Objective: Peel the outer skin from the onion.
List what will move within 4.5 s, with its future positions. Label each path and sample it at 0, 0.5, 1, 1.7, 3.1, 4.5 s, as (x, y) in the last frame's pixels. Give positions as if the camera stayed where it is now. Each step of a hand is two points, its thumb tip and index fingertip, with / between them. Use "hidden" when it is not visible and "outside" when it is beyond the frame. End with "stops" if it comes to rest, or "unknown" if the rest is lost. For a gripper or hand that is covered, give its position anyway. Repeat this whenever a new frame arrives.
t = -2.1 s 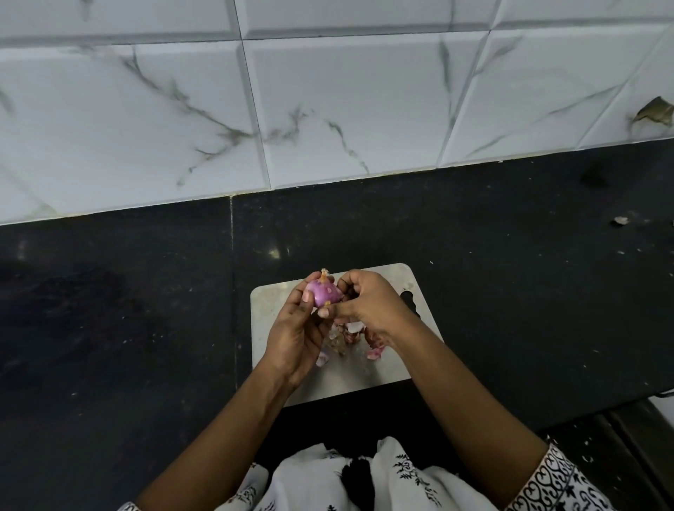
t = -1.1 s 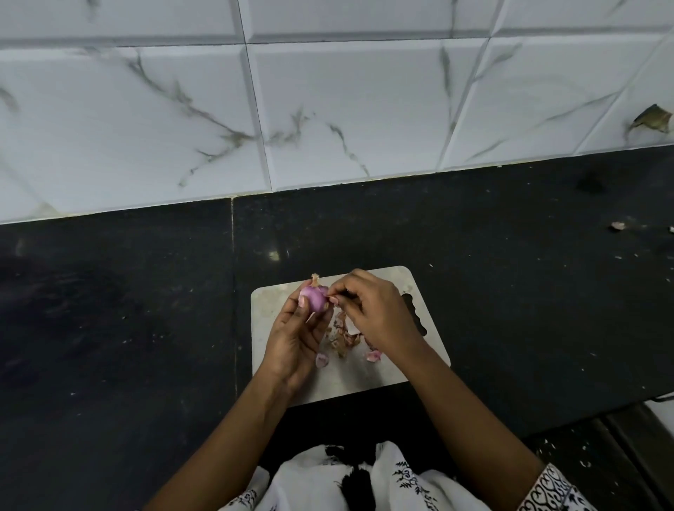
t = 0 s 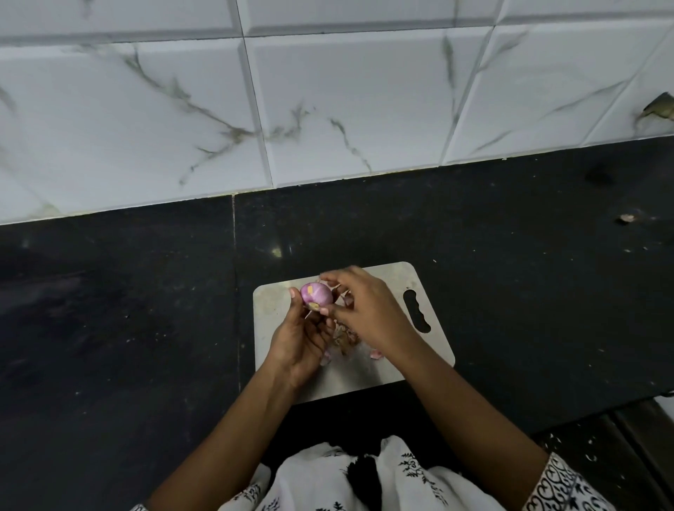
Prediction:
left hand: (298, 289)/(333, 295) (308, 290)/(339, 303) (311, 292)/(330, 296) (324, 301)/(324, 282) (323, 304)/(317, 280) (301, 297)/(316, 290)
right hand: (319, 306)/(320, 277) (320, 306)/(329, 298) (351, 303)/(342, 301) (320, 309)/(330, 286) (331, 284)/(334, 282) (349, 310)/(343, 299)

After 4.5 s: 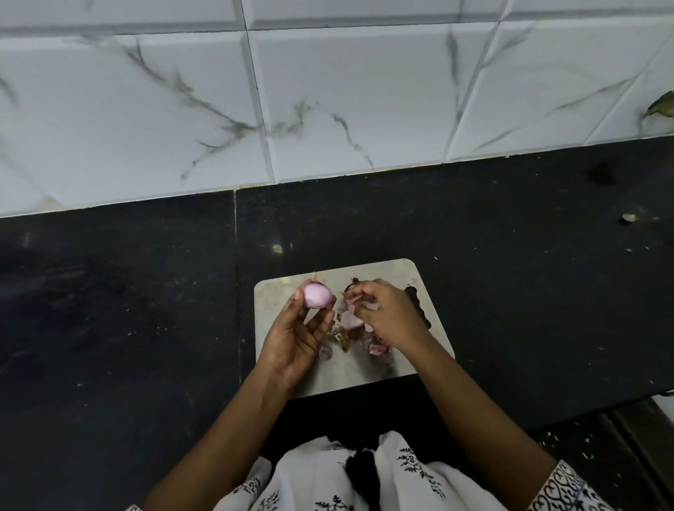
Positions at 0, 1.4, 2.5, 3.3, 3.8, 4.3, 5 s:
small red onion: (317, 295) (321, 298) (303, 330) (315, 307) (327, 301) (343, 302) (350, 298)
left hand: (303, 292)/(317, 285) (332, 313)/(320, 279) (321, 311)/(321, 332) (309, 285)/(327, 304) (317, 286)/(332, 298) (335, 295)/(339, 284) (337, 285)/(342, 285)
right hand: (350, 306)/(344, 295) (337, 298)/(339, 303) (338, 299)/(340, 311) (359, 303)/(352, 288) (332, 316)/(334, 278) (332, 319)/(340, 281) (350, 321)/(344, 280)

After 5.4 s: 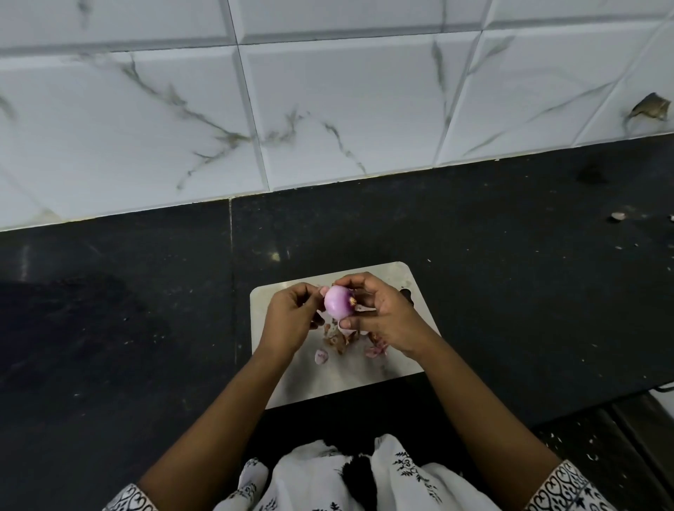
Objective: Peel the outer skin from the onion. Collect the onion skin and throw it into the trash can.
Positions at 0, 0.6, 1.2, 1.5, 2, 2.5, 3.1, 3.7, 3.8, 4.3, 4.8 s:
small red onion: (339, 302) (345, 299) (352, 281) (356, 278) (357, 276) (339, 287) (354, 298) (455, 285) stops
left hand: (320, 289)/(331, 299) (329, 288)/(335, 289) (326, 298)/(328, 290) (328, 312)/(331, 291) (329, 272)/(337, 272) (327, 287)/(338, 279) (346, 290)/(354, 280) (299, 286)/(303, 275) (296, 292)/(301, 281) (291, 296)/(298, 284) (299, 312)/(303, 298)
right hand: (339, 325)/(336, 284) (345, 322)/(340, 281) (349, 300)/(349, 268) (364, 276)/(349, 273) (368, 264)/(345, 278) (350, 307)/(345, 270) (341, 317)/(346, 277) (429, 273)/(450, 245) (391, 256)/(394, 239) (313, 256)/(314, 257) (378, 278)/(368, 277)

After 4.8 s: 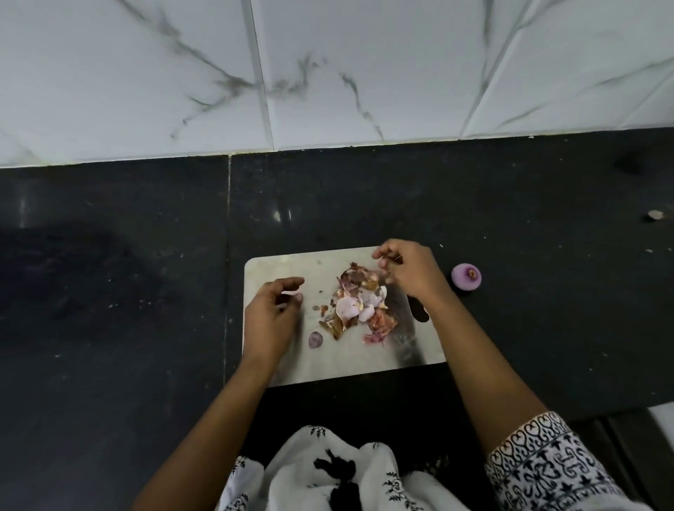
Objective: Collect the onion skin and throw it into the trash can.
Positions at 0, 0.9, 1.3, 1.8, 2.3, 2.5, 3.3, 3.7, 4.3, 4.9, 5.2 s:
bunch of onion skins: (358, 306) (360, 293) (323, 287) (271, 290) (268, 299) (272, 301) (298, 302) (305, 298) (315, 297) (285, 297) (285, 296)
left hand: (296, 292)/(301, 277) (290, 259)/(315, 254) (310, 253)/(344, 248) (257, 257)/(270, 266) (258, 268)/(269, 272) (264, 269)/(275, 274) (287, 270)/(303, 277) (298, 273)/(330, 272) (313, 269)/(331, 271) (279, 273)/(282, 281) (277, 273)/(286, 280)
right hand: (385, 262)/(374, 260) (354, 273)/(348, 258) (315, 286)/(322, 276) (392, 278)/(377, 264) (312, 341)/(313, 331) (372, 304)/(357, 285) (341, 284)/(335, 274) (344, 356)/(357, 332) (311, 297)/(308, 291) (376, 366)/(381, 310) (339, 338)/(335, 320)

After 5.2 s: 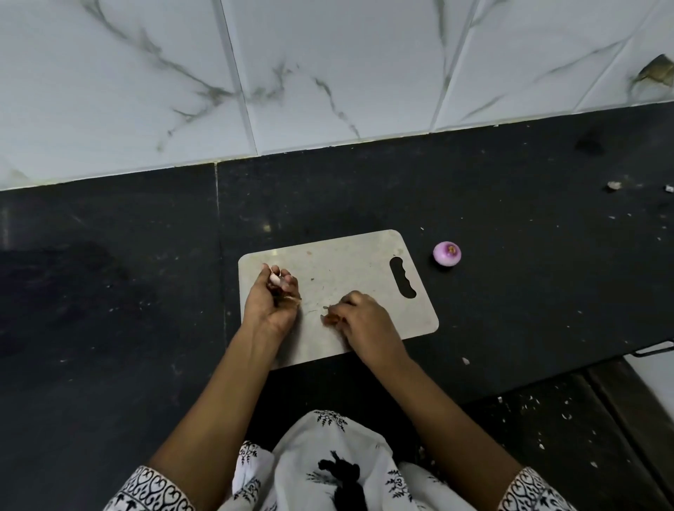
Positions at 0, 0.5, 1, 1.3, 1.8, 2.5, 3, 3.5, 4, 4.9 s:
bunch of onion skins: (279, 286) (309, 283) (286, 286) (266, 293) (268, 298) (267, 299) (317, 293) (397, 321) (500, 478) (446, 452)
left hand: (270, 263)/(278, 268) (294, 260)/(306, 262) (270, 254)/(280, 268) (246, 263)/(258, 276) (252, 267)/(264, 280) (252, 272)/(264, 284) (307, 263)/(314, 268) (431, 304)/(453, 297) (546, 476)/(571, 487) (464, 437)/(474, 456)
right hand: (333, 318)/(328, 302) (316, 272)/(321, 264) (322, 279)/(308, 262) (333, 318)/(324, 299) (333, 292)/(330, 294) (337, 287)/(332, 287) (356, 275)/(359, 270) (448, 315)/(435, 306) (568, 504)/(559, 488) (473, 472)/(481, 461)

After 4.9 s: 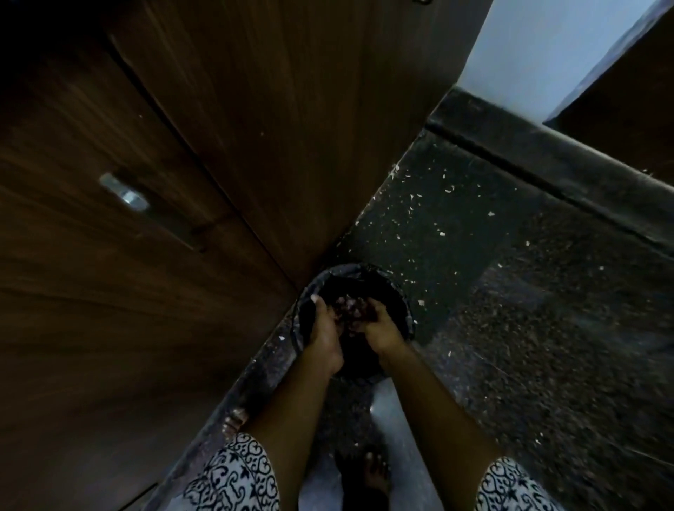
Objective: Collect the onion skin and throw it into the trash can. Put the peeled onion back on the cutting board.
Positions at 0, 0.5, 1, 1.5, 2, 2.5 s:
right hand: (355, 324)/(363, 302) (362, 287)/(349, 290) (373, 307)/(371, 314) unknown

